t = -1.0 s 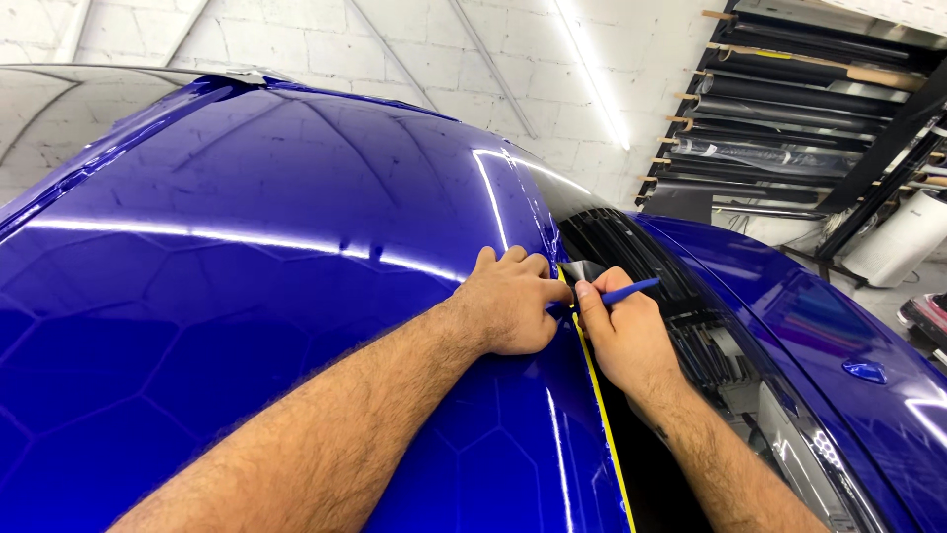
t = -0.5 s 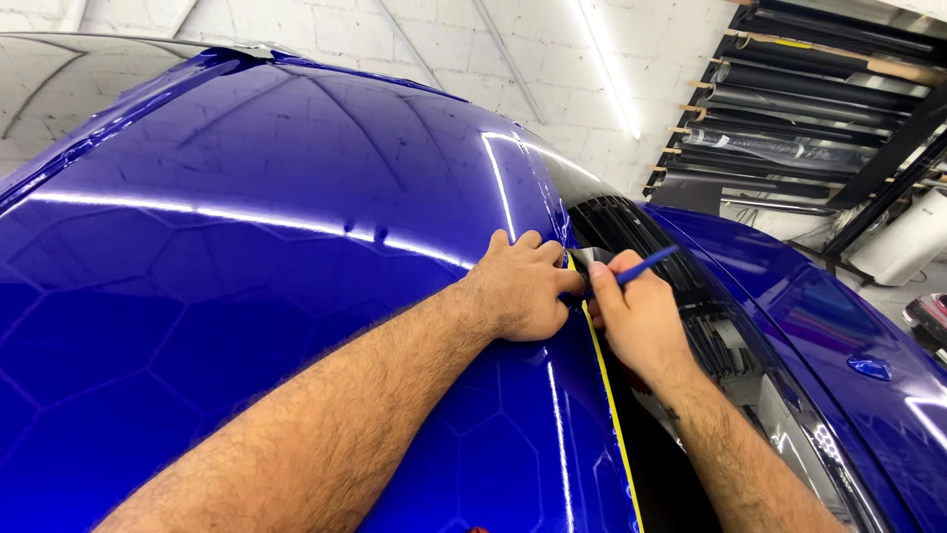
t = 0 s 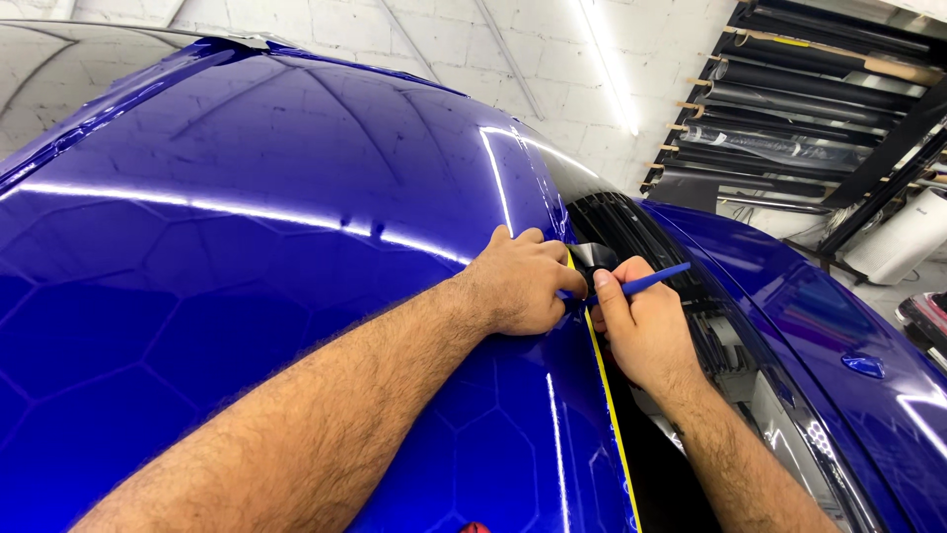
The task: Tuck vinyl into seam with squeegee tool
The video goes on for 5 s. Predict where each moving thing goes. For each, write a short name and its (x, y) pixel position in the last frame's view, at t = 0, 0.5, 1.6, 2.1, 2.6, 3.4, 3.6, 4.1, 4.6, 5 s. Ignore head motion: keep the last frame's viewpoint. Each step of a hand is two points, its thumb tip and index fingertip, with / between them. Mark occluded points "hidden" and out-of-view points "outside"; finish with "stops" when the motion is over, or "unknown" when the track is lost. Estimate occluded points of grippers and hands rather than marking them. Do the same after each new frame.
blue plastic tucking tool: (639, 284) (625, 290) (657, 289) (634, 295) (624, 302) (625, 315) (626, 317) (629, 332) (688, 301) (652, 282)
left hand: (552, 299)/(580, 300) (554, 298)/(571, 303) (549, 298)/(567, 291) (551, 298)/(566, 264) (549, 296)/(564, 268) (554, 298)/(573, 295) (551, 295)/(571, 286) (556, 301)/(577, 299) stops
right hand: (600, 274)/(601, 299) (591, 279)/(596, 305) (610, 278)/(605, 299) (600, 275)/(596, 282) (599, 283)/(596, 291) (596, 307)/(607, 313) (597, 310)/(608, 319) (597, 319)/(613, 328) (640, 295)/(642, 291) (610, 283)/(613, 290)

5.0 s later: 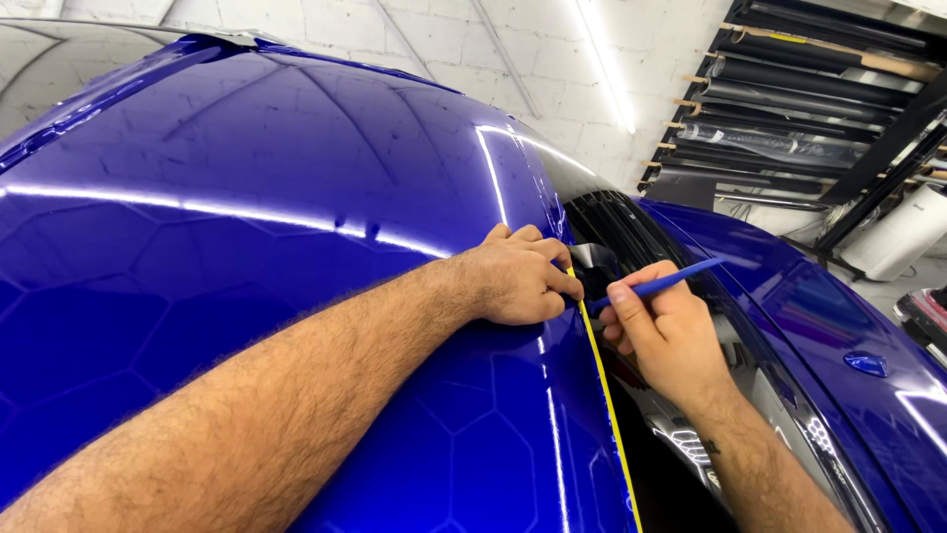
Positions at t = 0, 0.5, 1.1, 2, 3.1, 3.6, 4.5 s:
blue plastic tucking tool: (656, 284) (643, 297) (651, 295) (662, 297) (643, 316) (743, 291) (653, 313)
left hand: (557, 298)/(582, 299) (557, 301)/(583, 299) (558, 303)/(586, 299) (551, 305)/(587, 298) (587, 322)/(581, 315) (598, 319)/(595, 302) (564, 271)/(577, 276)
right hand: (611, 285)/(615, 292) (602, 299)/(601, 304) (613, 294)/(611, 299) (631, 296)/(632, 301) (627, 322)/(621, 334) (696, 281)/(686, 297) (618, 308)/(617, 313)

